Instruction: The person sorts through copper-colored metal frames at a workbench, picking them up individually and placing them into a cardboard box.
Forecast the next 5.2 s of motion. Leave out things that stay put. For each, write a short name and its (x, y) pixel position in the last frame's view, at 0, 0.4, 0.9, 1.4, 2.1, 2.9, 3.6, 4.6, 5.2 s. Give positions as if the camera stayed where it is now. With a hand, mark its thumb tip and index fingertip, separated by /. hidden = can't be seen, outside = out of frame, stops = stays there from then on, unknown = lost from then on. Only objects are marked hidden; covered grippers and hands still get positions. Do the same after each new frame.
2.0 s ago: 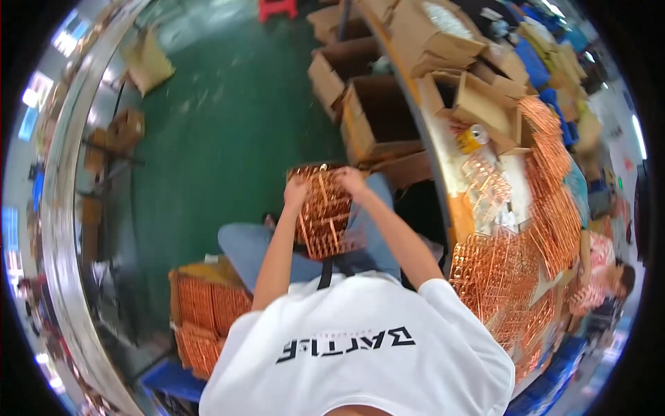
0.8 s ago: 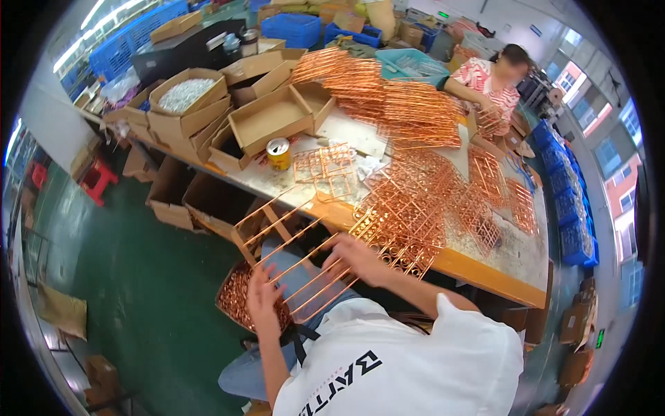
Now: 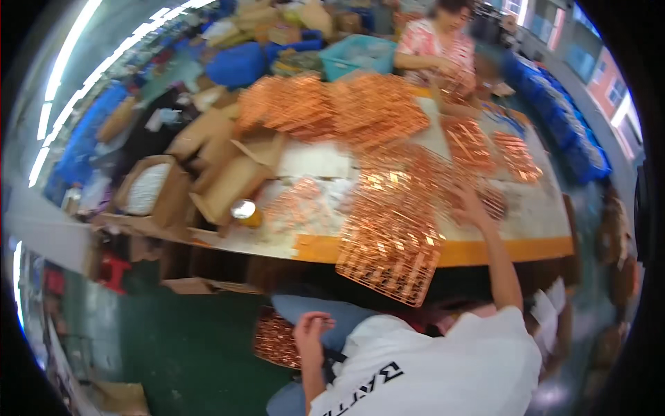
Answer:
copper-colored grid frame with rings: (476, 198) (454, 193) (387, 222) (259, 362) (253, 363) (271, 354) (269, 347) (264, 353) (259, 346)
left hand: (319, 319)/(323, 316) (309, 317)/(313, 313) (298, 328)/(294, 311) (275, 380)/(265, 374) (266, 380)/(257, 379) (276, 375)/(273, 372) (274, 360)/(271, 361) (261, 368)/(264, 361) (261, 361)/(260, 355)
right hand: (453, 214)/(451, 188) (485, 190)/(485, 178) (435, 211)/(417, 205) (257, 344)/(254, 343) (269, 356)/(266, 353) (278, 353)/(277, 353) (274, 340)/(278, 343) (269, 343)/(265, 344) (259, 335)/(256, 334)

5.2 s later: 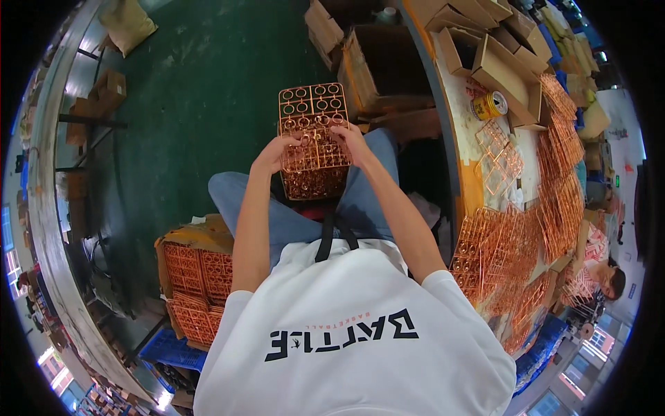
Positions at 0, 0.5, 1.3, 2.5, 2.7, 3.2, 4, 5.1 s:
copper-colored grid frame with rings: (314, 129) (319, 119) (321, 122) (313, 149) (314, 147) (313, 140) (313, 142) (320, 174)
left hand: (299, 139)/(304, 134) (306, 127)/(310, 128) (299, 129)/(298, 117) (297, 145)/(292, 137) (295, 147)/(293, 143) (291, 140)/(292, 135) (290, 135)/(292, 133) (299, 157)/(295, 151)
right hand: (333, 126)/(330, 122) (337, 122)/(333, 117) (332, 116)/(324, 116) (333, 132)/(329, 137) (326, 137)/(323, 140) (326, 127)/(322, 127) (330, 124)/(322, 125) (329, 146)/(331, 146)

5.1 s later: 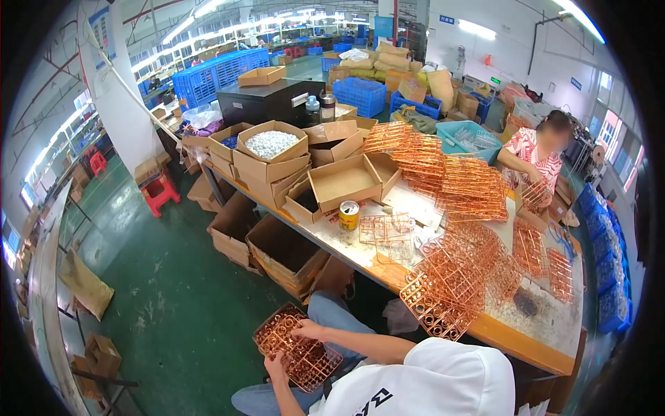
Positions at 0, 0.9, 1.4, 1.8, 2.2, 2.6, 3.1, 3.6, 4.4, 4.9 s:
copper-colored grid frame with rings: (302, 353) (298, 352) (295, 344) (293, 347) (302, 345) (303, 349) (301, 349) (298, 351) (303, 344) (292, 340)
left hand: (280, 352)/(275, 350) (275, 353)/(272, 348) (263, 339)/(271, 337) (260, 343)/(269, 345) (272, 343)/(280, 342) (275, 345)/(274, 345) (272, 338)/(270, 338) (270, 338)/(272, 335) (276, 331)/(274, 328) (270, 321)/(266, 323)
right hand: (290, 332)/(293, 331) (289, 334)/(286, 334) (296, 323)/(296, 322) (286, 323)/(284, 320) (287, 326)/(284, 324) (289, 328)/(292, 327) (285, 325)/(286, 327) (287, 324)/(284, 321) (282, 308)/(280, 312) (280, 297)/(277, 307)

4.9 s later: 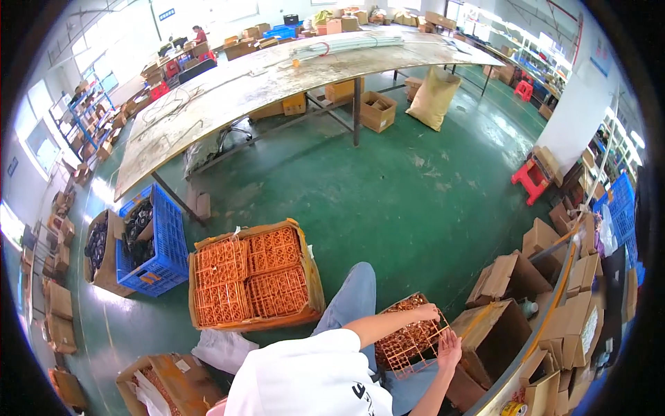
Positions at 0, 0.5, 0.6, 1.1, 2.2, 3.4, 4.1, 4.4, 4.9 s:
copper-colored grid frame with rings: (415, 338) (422, 345) (425, 336) (434, 330) outside hidden hidden hidden hidden
left hand: (439, 321)/(435, 315) (428, 325)/(426, 334) (427, 317)/(428, 326) (431, 314)/(428, 317) (374, 281)/(378, 264) (458, 401)/(463, 404) outside outside (452, 409)/(458, 400)
right hand: (462, 337)/(452, 331) (463, 348)/(456, 341) (460, 349)/(452, 342) (429, 361)/(429, 359) outside outside unknown

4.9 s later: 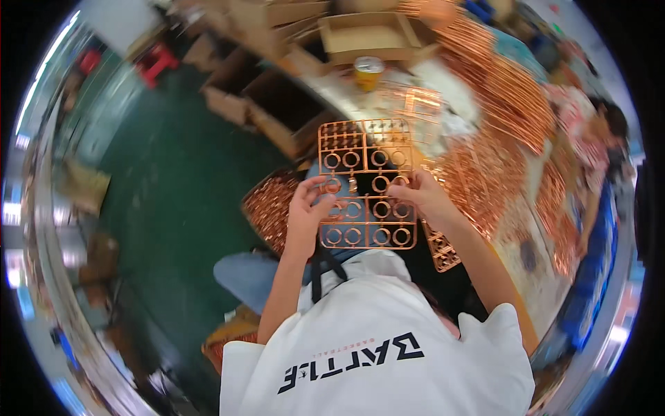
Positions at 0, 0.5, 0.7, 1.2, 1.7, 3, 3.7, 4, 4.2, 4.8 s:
copper-colored grid frame with rings: (367, 184) (250, 224) (247, 223) (251, 211) (257, 214) (248, 210) stops
left hand: (331, 199)/(325, 182) (239, 236)/(237, 231) (234, 231)/(232, 230) (241, 217)/(238, 213) (248, 213)/(251, 213) (237, 208)/(243, 215) (258, 215)/(251, 213) stops
right hand: (393, 191)/(395, 185) (262, 215)/(264, 212) (258, 214)/(259, 211) (260, 202)/(257, 200) (267, 190)/(267, 194) (267, 191)/(266, 193) (272, 192)/(275, 196) (271, 195)/(273, 200) (272, 194)/(271, 199) (271, 191)/(268, 188)

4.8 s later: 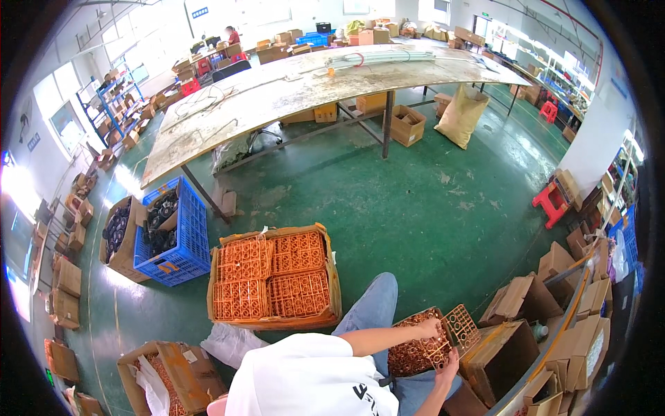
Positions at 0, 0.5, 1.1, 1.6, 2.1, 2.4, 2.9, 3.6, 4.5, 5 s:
copper-colored grid frame with rings: (450, 337) (449, 336) (453, 335) (445, 340) (444, 334) (443, 340) (443, 337) (450, 337) (439, 357) (433, 358)
left hand: (439, 335)/(439, 330) (438, 330)/(437, 328) (445, 334)/(439, 334) (444, 334)/(437, 337) (442, 331)/(431, 325) (443, 331)/(430, 337) (443, 323)/(435, 334) (438, 336)/(436, 331) (437, 343)/(427, 349) (439, 344)/(427, 343)
right hand: (452, 352)/(453, 347) (441, 359)/(441, 356) (444, 358)/(443, 360) (442, 360)/(437, 362) (439, 358)/(435, 357) (434, 360)/(433, 357) (434, 362)/(435, 362) (446, 360)/(455, 355) (451, 365)/(449, 365) (445, 366)/(444, 367)

